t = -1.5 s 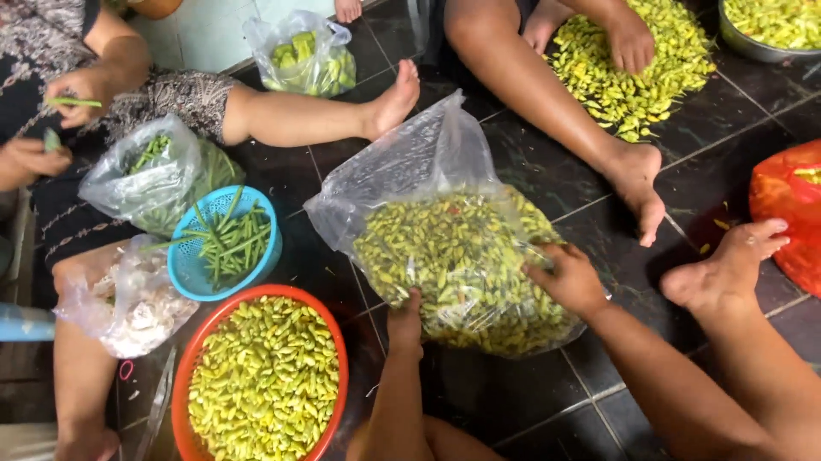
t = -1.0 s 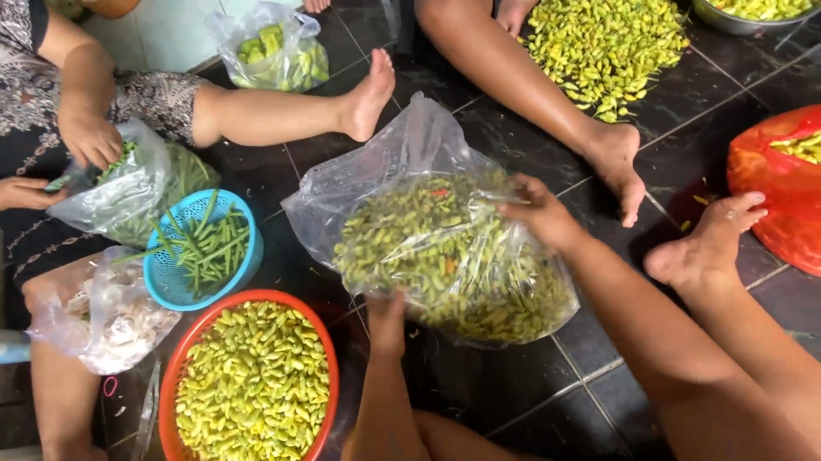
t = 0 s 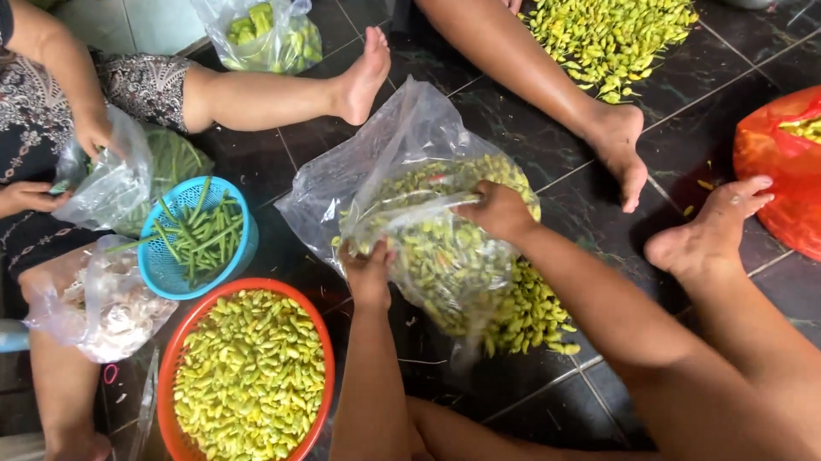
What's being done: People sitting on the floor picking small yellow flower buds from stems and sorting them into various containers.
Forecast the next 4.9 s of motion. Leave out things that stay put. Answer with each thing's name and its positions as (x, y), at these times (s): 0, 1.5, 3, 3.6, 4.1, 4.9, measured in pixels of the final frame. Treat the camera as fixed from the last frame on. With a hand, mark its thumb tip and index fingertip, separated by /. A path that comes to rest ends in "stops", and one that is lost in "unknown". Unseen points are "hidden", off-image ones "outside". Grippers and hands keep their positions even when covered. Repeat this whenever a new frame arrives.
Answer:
clear plastic bag of yellow-green buds: (413, 211) (424, 251) stops
left hand: (384, 239)/(344, 249) (541, 400)/(523, 381) (551, 411)/(551, 408) (535, 393)/(535, 392) (541, 386)/(534, 385) (542, 404)/(542, 396)
right hand: (455, 215)/(473, 199) (563, 372)/(561, 365) (577, 376)/(582, 360) (562, 403)/(556, 398) (553, 402)/(554, 392) (551, 363)/(562, 364)

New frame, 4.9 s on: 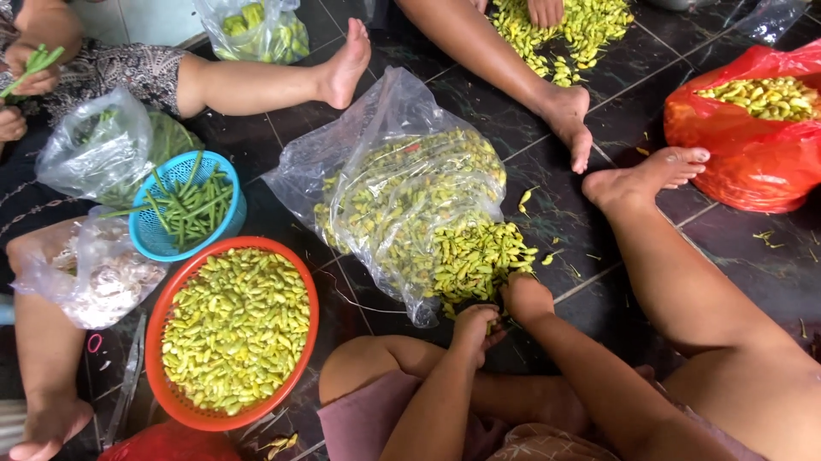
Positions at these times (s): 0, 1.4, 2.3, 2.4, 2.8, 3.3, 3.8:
left hand: (496, 310)/(497, 307) (503, 302)/(500, 304) (508, 302)/(500, 300) (512, 308)/(504, 305) (505, 304)/(501, 303) (491, 295)/(483, 291) (493, 288)/(488, 296)
right hand: (504, 287)/(514, 289) (512, 315)/(508, 313) (510, 299)/(510, 297) (511, 300)/(510, 301) (500, 298)/(506, 294) (514, 306)/(519, 301) (517, 312)/(512, 311)

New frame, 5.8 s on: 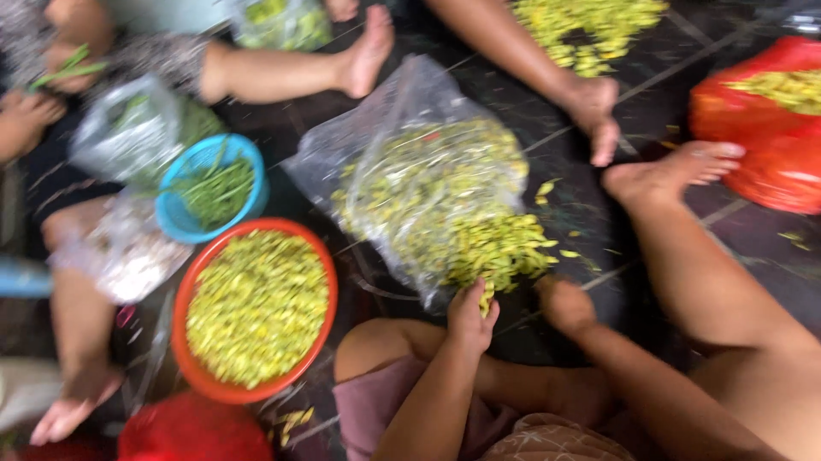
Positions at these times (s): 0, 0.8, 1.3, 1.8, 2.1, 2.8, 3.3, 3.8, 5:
handful of yellow-green buds: hidden hidden hidden hidden hidden hidden (521, 297) (503, 299) (497, 296)
left hand: (478, 277)/(477, 285) (389, 276)/(387, 265) (514, 313)/(513, 315) (511, 296)/(513, 299) (512, 292)/(511, 299) (514, 295)/(510, 296) (527, 303)/(523, 300) (515, 292)/(506, 295) (499, 283)/(499, 282)
right hand: (542, 291)/(538, 292) (539, 291)/(541, 282) (518, 306)/(523, 307) (564, 267)/(570, 263) (526, 305)/(527, 305) (536, 285)/(543, 282) (542, 292)/(543, 293) (526, 304)/(527, 304) (526, 294)/(523, 293)

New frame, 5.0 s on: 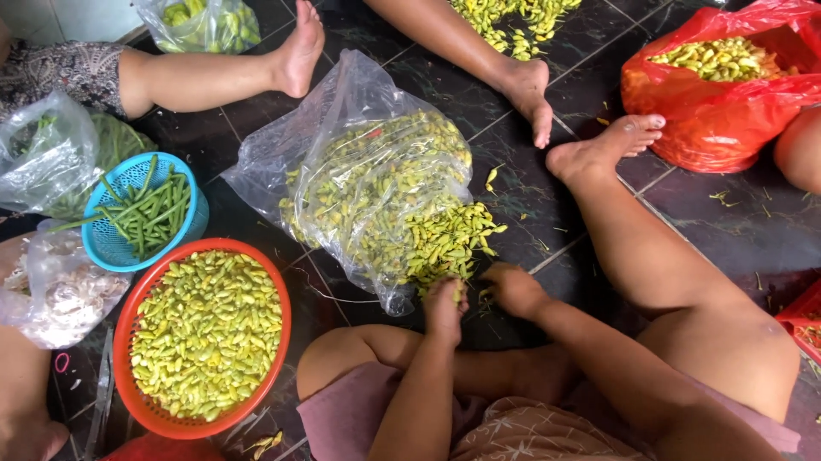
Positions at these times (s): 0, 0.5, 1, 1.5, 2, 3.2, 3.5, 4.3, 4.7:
handful of yellow-green buds: (458, 293) (480, 295) (471, 300) (481, 296) (476, 296) (448, 294) (449, 303) (462, 304) (437, 298)
left hand: (458, 280)/(458, 278) (489, 289)/(481, 288) (472, 285)/(471, 286) (489, 291)/(478, 292) (485, 295)/(481, 292) (460, 292)/(455, 296) (457, 299)/(455, 298) (465, 303)/(464, 301) (450, 293)/(442, 290)
right hand: (486, 287)/(484, 285) (497, 282)/(496, 282) (500, 267)/(499, 258) (487, 276)/(489, 277) (482, 279)/(484, 287) (462, 303)/(460, 297) (471, 292)/(468, 288) (473, 291)/(475, 293) (463, 287)/(463, 285)

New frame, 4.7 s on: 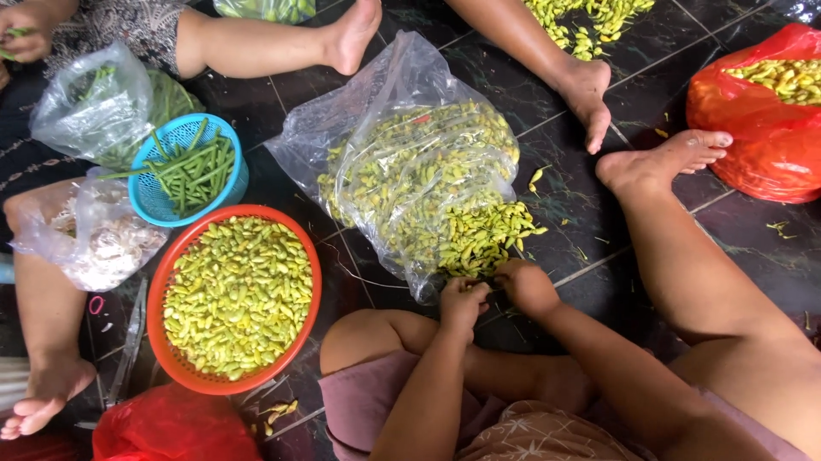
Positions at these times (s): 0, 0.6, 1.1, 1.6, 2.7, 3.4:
handful of yellow-green buds: (471, 287) (498, 287) (490, 288) (473, 288) stops
left hand: (485, 284)/(476, 280) (501, 299)/(500, 286) (498, 275)/(492, 280) (478, 272)/(472, 275) (491, 279)/(486, 281) (490, 279)/(487, 283)
right hand: (497, 280)/(497, 278) (518, 280)/(513, 275) (505, 287)/(502, 283) (500, 291)/(500, 281) (505, 264)/(511, 259) (514, 269)/(521, 269)

